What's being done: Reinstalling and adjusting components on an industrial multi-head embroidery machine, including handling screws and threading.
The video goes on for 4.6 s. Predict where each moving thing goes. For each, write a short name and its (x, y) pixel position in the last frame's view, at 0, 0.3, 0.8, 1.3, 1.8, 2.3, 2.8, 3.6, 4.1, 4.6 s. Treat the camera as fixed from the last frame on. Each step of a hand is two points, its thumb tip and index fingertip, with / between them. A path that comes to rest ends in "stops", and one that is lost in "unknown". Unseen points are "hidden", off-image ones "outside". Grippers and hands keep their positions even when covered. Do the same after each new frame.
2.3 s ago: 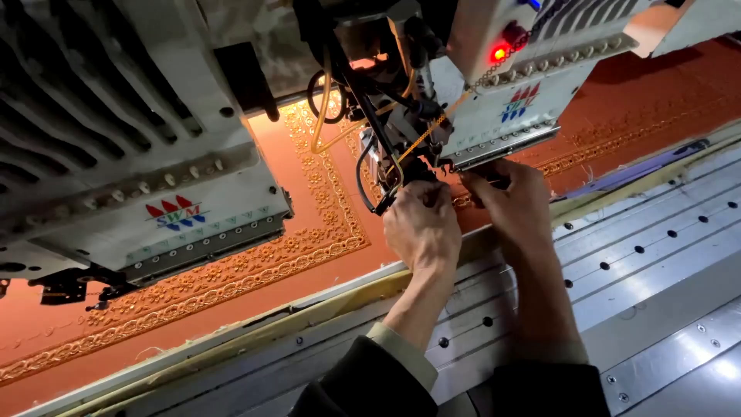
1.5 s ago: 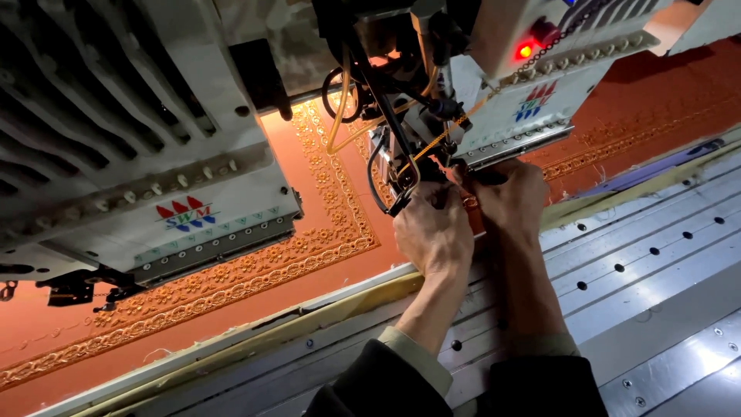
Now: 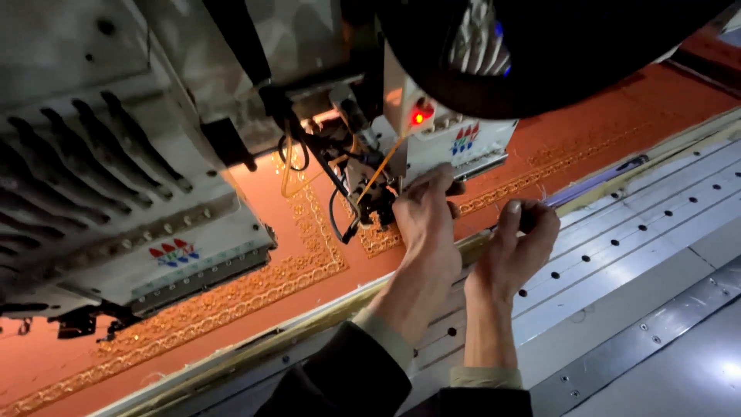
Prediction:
left hand: (445, 173)/(459, 177) (447, 206)/(451, 231) (426, 228)/(432, 217) (409, 218)/(423, 218) (412, 222)/(417, 212) (436, 220)/(451, 214) (445, 299)/(458, 300) (440, 178)/(433, 192) (437, 312)/(460, 299) unknown
right hand: (515, 206)/(517, 206) (473, 192)/(461, 204) (485, 231)/(461, 228) (498, 223)/(479, 215) (540, 216)/(536, 213) (515, 232)/(517, 232) (455, 222)/(437, 212) (452, 214)/(442, 217) (505, 362)/(468, 312) unknown

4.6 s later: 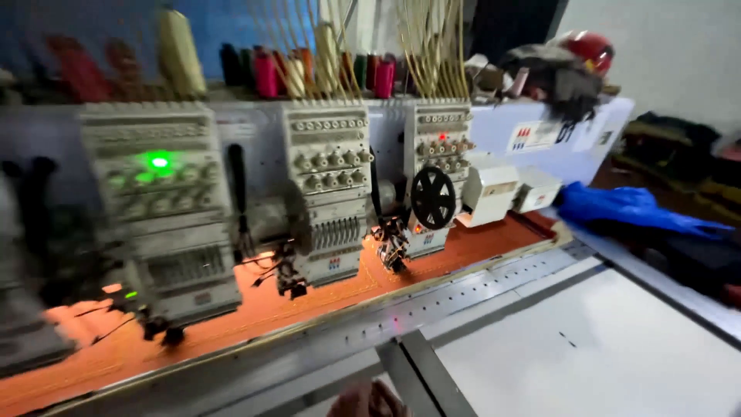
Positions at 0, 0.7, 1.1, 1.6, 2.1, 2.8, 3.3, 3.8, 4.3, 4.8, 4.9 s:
right hand: (351, 391)/(337, 371) outside unknown

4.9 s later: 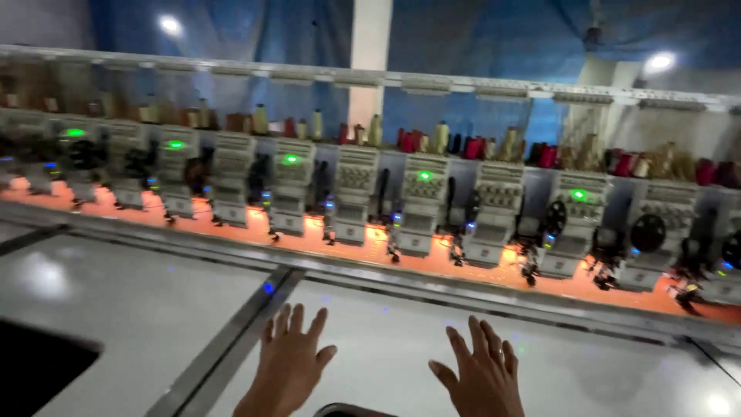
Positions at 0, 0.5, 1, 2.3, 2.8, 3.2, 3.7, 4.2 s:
left hand: (333, 343)/(323, 307) (429, 268)/(423, 245) (489, 239)/(484, 223) (612, 247)/(603, 228) (620, 225)/(636, 214) (611, 239)/(613, 211) (604, 241)/(603, 212) (603, 256)/(595, 228)
right hand: (432, 359)/(448, 326) (499, 274)/(510, 259) (548, 251)/(557, 237) (685, 245)/(698, 228) (718, 255)/(727, 240) (690, 256)/(699, 239) (681, 238)/(679, 224) (649, 246)/(642, 229)

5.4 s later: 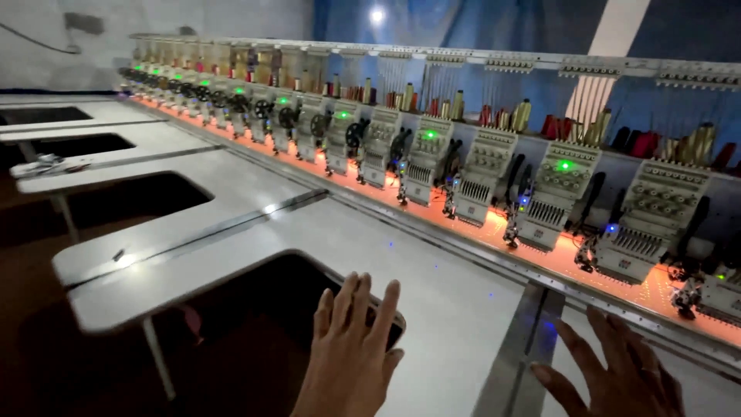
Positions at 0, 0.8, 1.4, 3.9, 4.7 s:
thin metal hand tool with dark handle: hidden hidden hidden (405, 179) (260, 159)
left hand: (398, 361)/(393, 294) (241, 246)/(231, 197) (330, 173)/(331, 145) (385, 130)/(384, 139) (230, 168)/(229, 152)
right hand: (540, 375)/(558, 331) (315, 248)/(335, 221) (379, 183)/(401, 173) (398, 181)/(407, 171) (254, 165)/(266, 160)

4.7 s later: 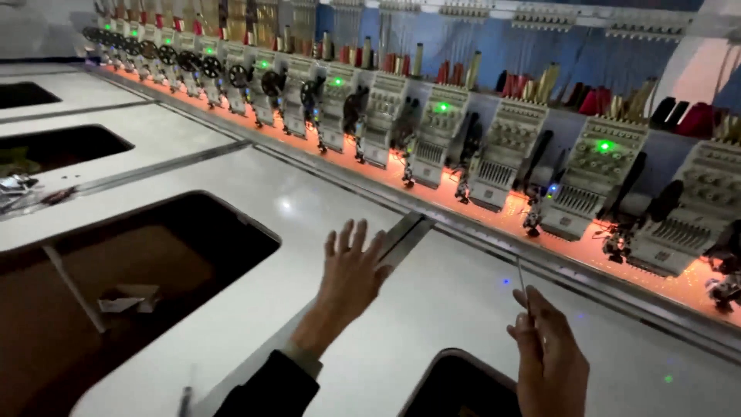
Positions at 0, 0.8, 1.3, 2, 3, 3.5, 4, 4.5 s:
thin metal hand tool with dark handle: (524, 292) (120, 225) (9, 166) outside (3, 166) outside outside outside
small metal bracket plate: hidden hidden outside outside (44, 204) outside outside outside
left hand: (389, 266)/(381, 232) (51, 269)/(49, 232) outside outside (41, 205)/(41, 198) outside outside outside
right hand: (527, 317)/(530, 289) (114, 243)/(125, 230) (1, 171)/(15, 170) outside outside/(7, 168) outside outside outside

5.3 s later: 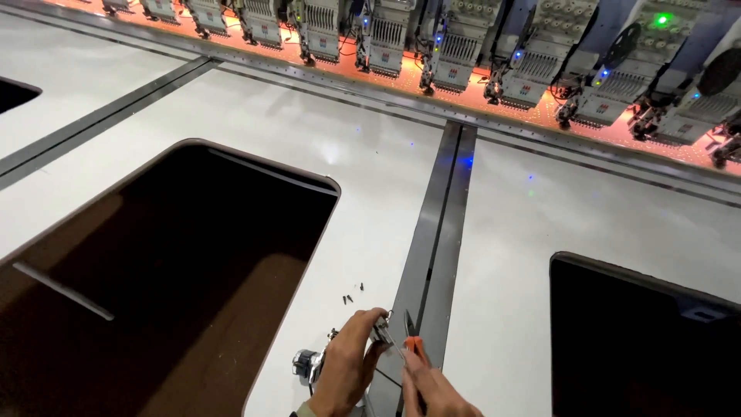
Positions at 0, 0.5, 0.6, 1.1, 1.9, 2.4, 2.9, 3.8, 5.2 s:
thin metal hand tool with dark handle: (401, 357) (414, 359) (410, 365) (386, 384) (337, 381) (317, 380) (329, 349) (347, 320) (350, 329)
small metal bracket plate: (382, 330) (383, 331) (383, 332) (373, 339) (324, 349) (279, 360) (300, 338) (314, 328) (315, 330)
left hand: (385, 338)/(384, 313) (376, 338)/(386, 316) (371, 340)/(384, 318) (356, 363)/(357, 336) (315, 350)/(324, 336) (284, 340)/(295, 331) (302, 328)/(301, 318) (316, 317)/(317, 310) (319, 316)/(320, 312)
right hand: (407, 378)/(400, 349) (405, 368)/(404, 351) (396, 372)/(399, 351) (375, 384)/(373, 375) (337, 382)/(332, 388) (308, 387)/(328, 367) (334, 354)/(345, 354) (345, 318)/(348, 318) (355, 323)/(354, 334)

